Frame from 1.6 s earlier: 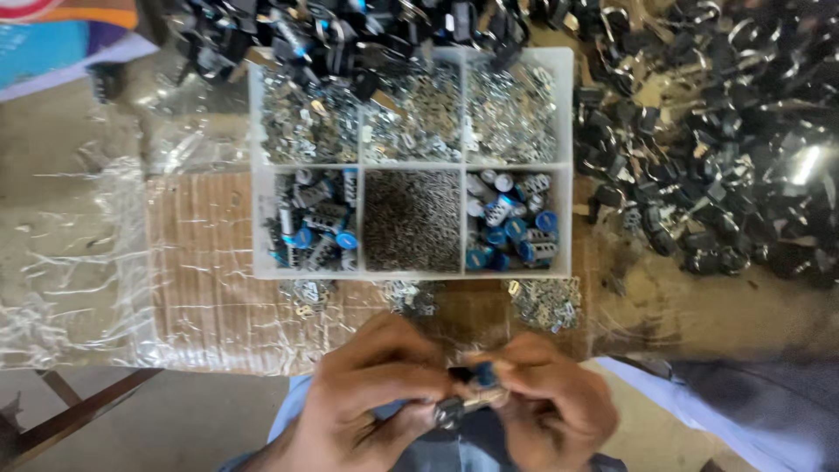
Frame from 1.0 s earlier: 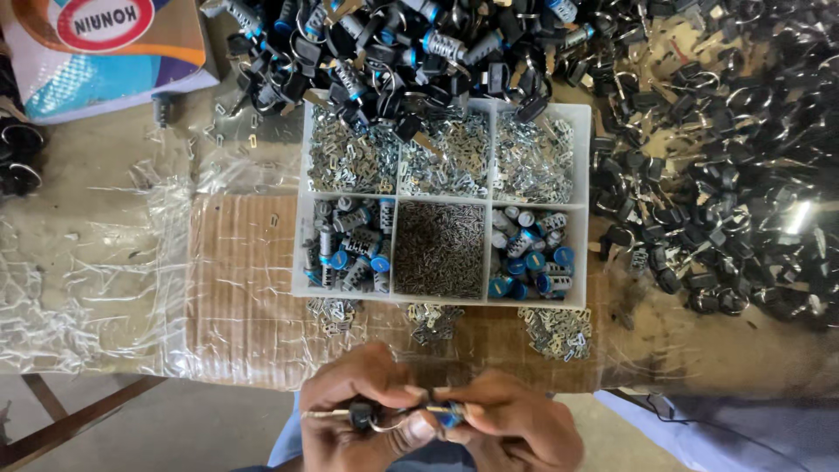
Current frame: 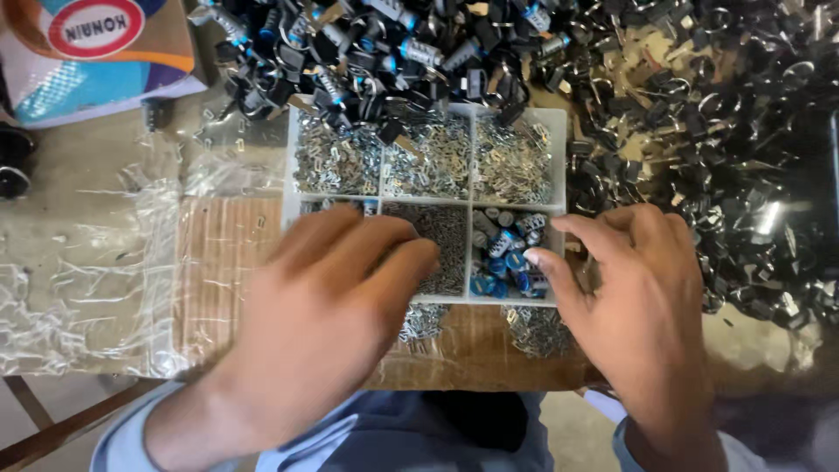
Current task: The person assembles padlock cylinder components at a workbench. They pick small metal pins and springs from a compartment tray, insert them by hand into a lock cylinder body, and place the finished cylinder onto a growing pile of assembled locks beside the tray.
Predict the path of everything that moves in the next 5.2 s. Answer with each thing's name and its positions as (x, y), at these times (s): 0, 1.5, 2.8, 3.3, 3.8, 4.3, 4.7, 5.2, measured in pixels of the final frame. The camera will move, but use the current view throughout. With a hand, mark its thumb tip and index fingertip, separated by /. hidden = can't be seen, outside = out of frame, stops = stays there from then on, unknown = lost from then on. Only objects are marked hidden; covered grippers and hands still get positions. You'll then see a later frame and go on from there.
grey lock cylinder with blue cap: hidden (476, 228) (454, 255) (454, 255) (459, 252) (461, 259) (465, 262) (473, 233)
left hand: (402, 283)/(420, 254) (438, 257)/(432, 241) (433, 256)/(417, 245) (432, 259)/(412, 258) (432, 260)/(417, 256) (437, 263)/(416, 258) (445, 269)/(418, 262) (432, 259)/(433, 234)
right hand: (542, 270)/(567, 234) (481, 243)/(479, 207) (465, 272)/(469, 237) (462, 269)/(466, 235) (464, 268)/(471, 233) (463, 272)/(477, 241) (461, 273)/(476, 249) (471, 256)/(486, 208)

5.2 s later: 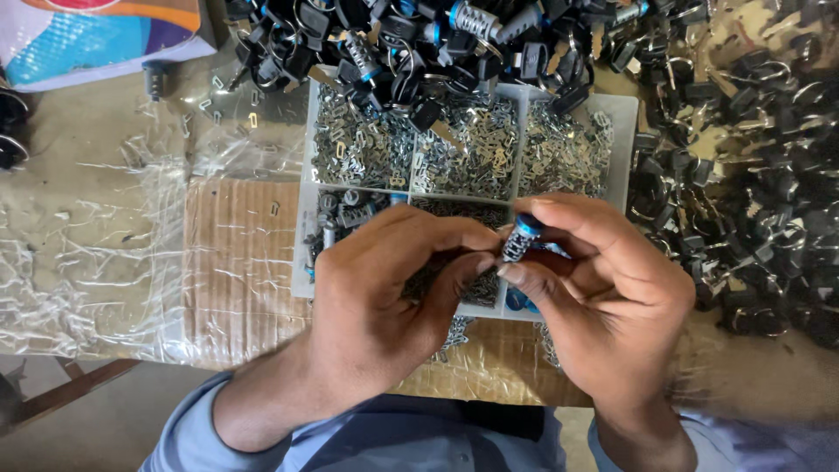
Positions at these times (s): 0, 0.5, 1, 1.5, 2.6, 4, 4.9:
grey lock cylinder with blue cap: (520, 237) (510, 264) (521, 235) (508, 251) (523, 237) (515, 251) (656, 420)
left hand: (472, 265)/(477, 240) (491, 270)/(459, 258) (477, 255)/(478, 238) (476, 272)/(475, 243) (470, 254)/(481, 238) (468, 269)/(468, 251) (598, 338)/(601, 326)
right hand: (516, 262)/(539, 211) (497, 280)/(520, 256) (514, 261)/(539, 215) (510, 269)/(525, 236) (515, 262)/(541, 222) (513, 269)/(533, 232) (636, 440)/(680, 404)

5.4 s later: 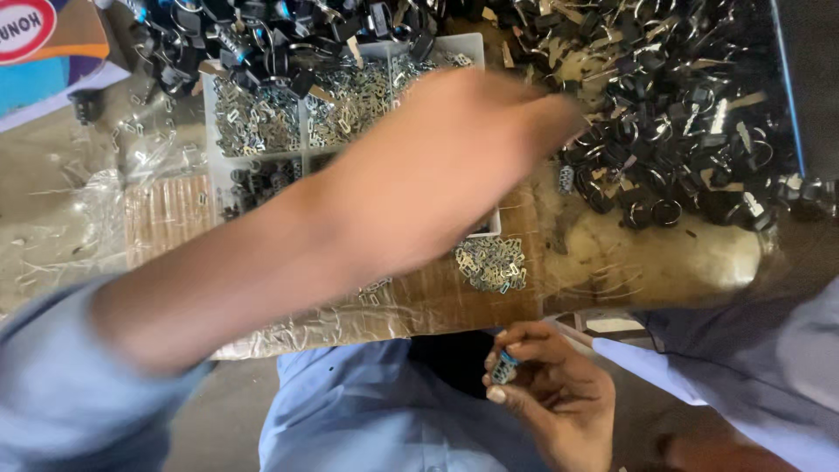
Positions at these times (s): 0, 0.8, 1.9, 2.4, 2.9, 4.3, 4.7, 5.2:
grey lock cylinder with blue cap: (505, 367) (576, 249) (435, 381) (444, 372) (444, 387) (445, 402) (507, 390) (474, 377)
black-headed keys on a ring: hidden (529, 292) (523, 276) stops
left hand: (521, 152)/(535, 141) (482, 322)/(501, 287) (376, 375)/(386, 342) (400, 381)/(395, 364) (354, 361)/(355, 329) (428, 403)/(424, 354) (443, 317)/(432, 265) (418, 360)/(401, 349)
right hand: (495, 390)/(509, 357) (567, 272)/(605, 247) (426, 406)/(438, 358) (440, 398)/(446, 353) (434, 414)/(443, 366) (451, 416)/(456, 382) (496, 414)/(515, 367) (462, 404)/(479, 354)

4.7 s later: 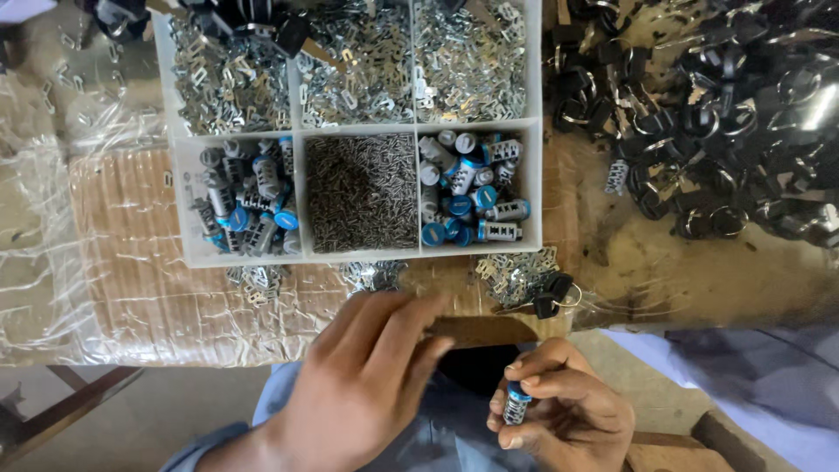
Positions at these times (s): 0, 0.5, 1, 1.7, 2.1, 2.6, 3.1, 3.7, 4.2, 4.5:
grey lock cylinder with blue cap: (516, 404) (482, 389) (448, 418) (523, 404) (459, 381) (436, 376) (409, 430) (439, 385) (451, 389) (514, 398)
left hand: (456, 337)/(449, 280) (425, 383)/(407, 374) (434, 429)/(430, 380) (437, 382)/(452, 351) (435, 395)/(423, 387) (406, 403)/(395, 387) (393, 426)/(385, 401) (313, 350)/(302, 348) (411, 424)/(433, 415) (473, 370)/(478, 336)
right hand: (502, 426)/(528, 382) (468, 416)/(489, 366) (451, 442)/(463, 402) (505, 423)/(534, 377) (448, 414)/(468, 363) (430, 417)/(445, 360) (415, 442)/(410, 400) (425, 412)/(443, 355) (449, 417)/(458, 373) (499, 419)/(515, 374)

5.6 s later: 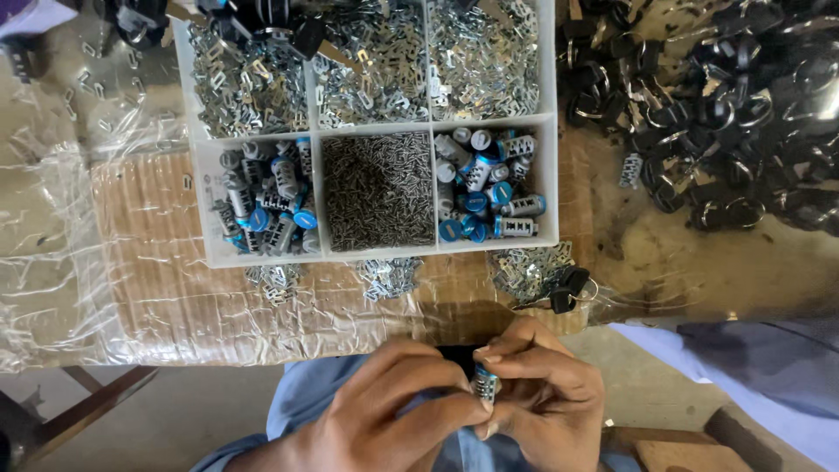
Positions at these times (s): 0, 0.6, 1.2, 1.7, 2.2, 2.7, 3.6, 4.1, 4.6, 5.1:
grey lock cylinder with blue cap: (485, 384) (507, 384) (676, 346) (441, 384) hidden hidden hidden hidden hidden hidden
black-headed keys on a ring: (565, 288) (565, 288) (572, 305) (323, 408) (353, 364) hidden hidden hidden hidden hidden
grey lock cylinder with blue cap: hidden hidden hidden hidden hidden (515, 191) (455, 186) (444, 202) (443, 201) (453, 182)
left hand: (464, 408)/(470, 401) (488, 427)/(501, 408) (536, 335)/(549, 313) (389, 387)/(366, 373) (362, 279)/(370, 250) (389, 190)/(376, 189) (390, 199)/(390, 172) (401, 211)/(399, 181) (409, 204)/(380, 176) (406, 203)/(397, 179)
right hand: (483, 404)/(495, 365) (499, 416)/(512, 372) (684, 361)/(686, 338) (460, 388)/(457, 361) (488, 303)/(498, 258) (524, 193)/(507, 147) (445, 220)/(462, 162) (448, 226)/(459, 175) (446, 227)/(460, 179) (446, 216)/(467, 157)

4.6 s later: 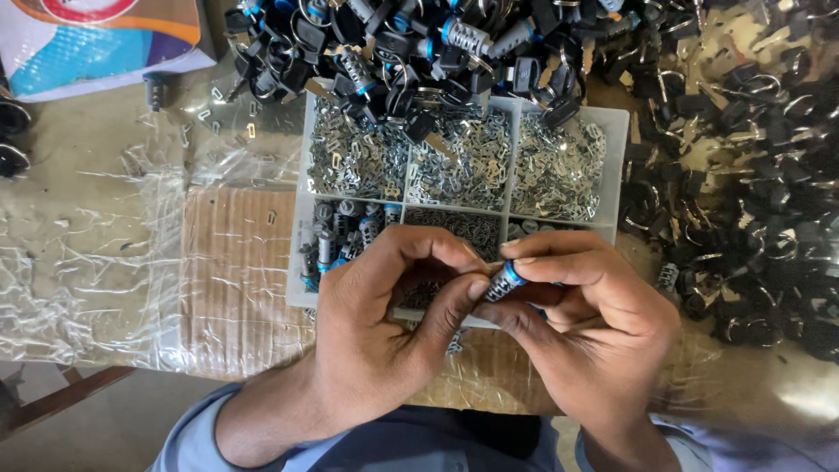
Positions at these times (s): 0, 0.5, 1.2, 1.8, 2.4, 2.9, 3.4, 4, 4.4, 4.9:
grey lock cylinder with blue cap: (503, 281) (514, 265) (510, 269) (510, 280) (521, 260) (511, 275) (528, 256) (508, 276) (497, 274) (506, 291)
left hand: (480, 282)/(459, 254) (472, 277)/(471, 258) (474, 265)/(471, 252) (490, 283)/(491, 267) (466, 270)/(455, 251) (482, 291)/(473, 273) (477, 266)/(461, 256) (482, 290)/(469, 268) (480, 290)/(463, 272) (483, 287)/(447, 254)
right hand: (501, 303)/(522, 265) (502, 293)/(531, 247) (501, 293)/(524, 253) (507, 295)/(524, 265) (509, 286)/(535, 247) (507, 295)/(528, 253) (515, 276)/(542, 239) (500, 295)/(522, 261) (493, 300)/(508, 255) (492, 305)/(521, 279)

